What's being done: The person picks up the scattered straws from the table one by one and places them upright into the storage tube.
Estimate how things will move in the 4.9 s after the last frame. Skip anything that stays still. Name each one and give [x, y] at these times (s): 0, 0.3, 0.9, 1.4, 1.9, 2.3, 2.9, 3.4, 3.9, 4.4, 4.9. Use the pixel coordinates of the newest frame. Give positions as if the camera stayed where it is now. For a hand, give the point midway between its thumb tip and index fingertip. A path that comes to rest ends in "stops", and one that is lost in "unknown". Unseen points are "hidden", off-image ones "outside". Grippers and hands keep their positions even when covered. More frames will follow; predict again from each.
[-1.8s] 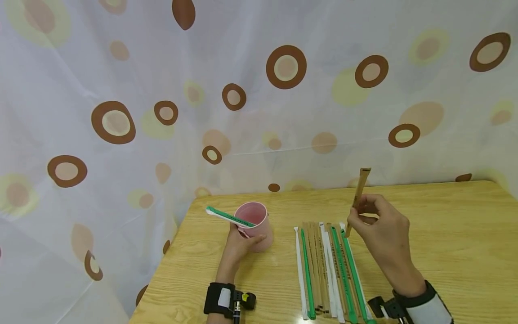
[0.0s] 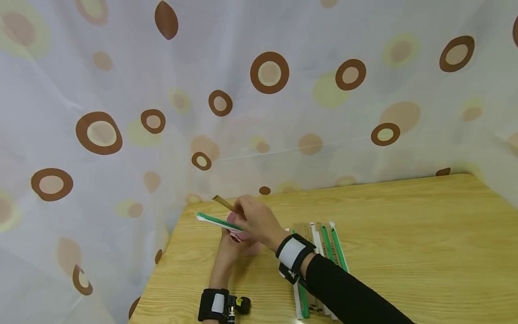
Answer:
brown paper-wrapped straw: [235, 210] [228, 213] [229, 223] stops
green wrapped straw: [340, 255] [340, 255] [340, 255] [340, 255] [340, 255] [340, 255] [340, 261] [342, 263] [345, 261] [345, 260] [341, 266]
right hand: [243, 212] [241, 218] [257, 216] [307, 219] unknown

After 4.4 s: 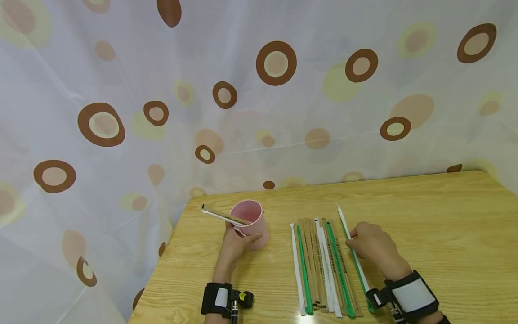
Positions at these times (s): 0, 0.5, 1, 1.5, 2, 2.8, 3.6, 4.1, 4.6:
white paper-wrapped straw: [353, 250] [352, 250] [352, 243] [349, 238] [341, 229] [334, 222] [305, 212] [256, 194] [240, 212]
right hand: [351, 238] [349, 241] [352, 238] [349, 226] [340, 218] [335, 214] [307, 208] [262, 193] [246, 214]

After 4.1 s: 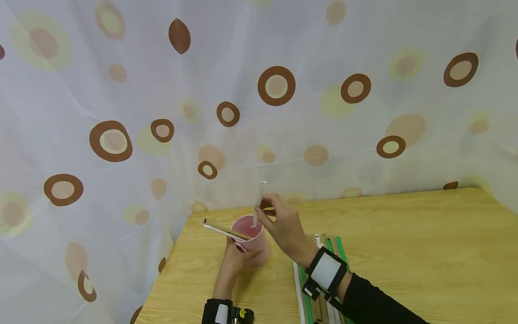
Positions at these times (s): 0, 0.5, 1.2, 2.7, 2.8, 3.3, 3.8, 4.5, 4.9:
white paper-wrapped straw: [257, 207] [241, 225] [230, 233] stops
green wrapped straw: [342, 254] [342, 254] [342, 254] [342, 254] [344, 275] [347, 273] [348, 266] [342, 245] [339, 230]
right hand: [263, 206] [247, 227] [251, 227] [352, 268] [353, 269] [354, 267] [353, 262] [346, 234] [346, 225]

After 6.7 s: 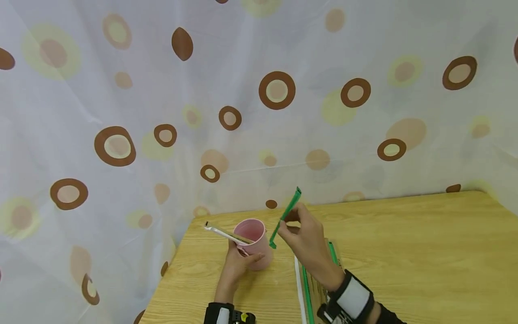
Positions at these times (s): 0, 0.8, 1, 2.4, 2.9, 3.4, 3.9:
green wrapped straw: [284, 217] [239, 225] [236, 231] [237, 238] stops
right hand: [287, 218] [247, 228] [246, 233] [316, 246] [343, 268] [345, 267] [344, 263]

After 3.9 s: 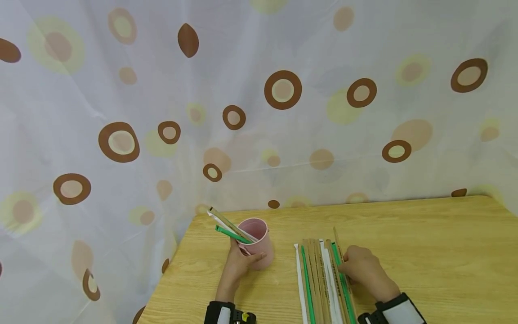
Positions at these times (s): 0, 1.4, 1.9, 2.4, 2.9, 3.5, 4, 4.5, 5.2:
brown paper-wrapped straw: [344, 270] [335, 231] [335, 227] [332, 227] [321, 232] [277, 228] [240, 224] [235, 231] [238, 235]
right hand: [347, 265] [338, 223] [338, 221] [335, 221] [324, 228] [282, 226] [249, 224] [246, 232] [292, 220]

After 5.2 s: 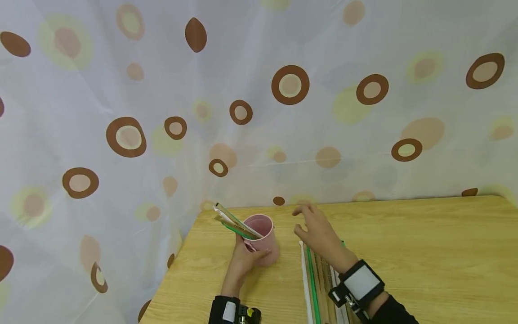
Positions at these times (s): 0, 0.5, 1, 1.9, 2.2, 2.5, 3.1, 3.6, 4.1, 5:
green wrapped straw: [357, 279] [357, 279] [357, 279] [357, 284] [358, 284] [358, 283] [351, 271] [350, 258] [352, 242] [359, 236]

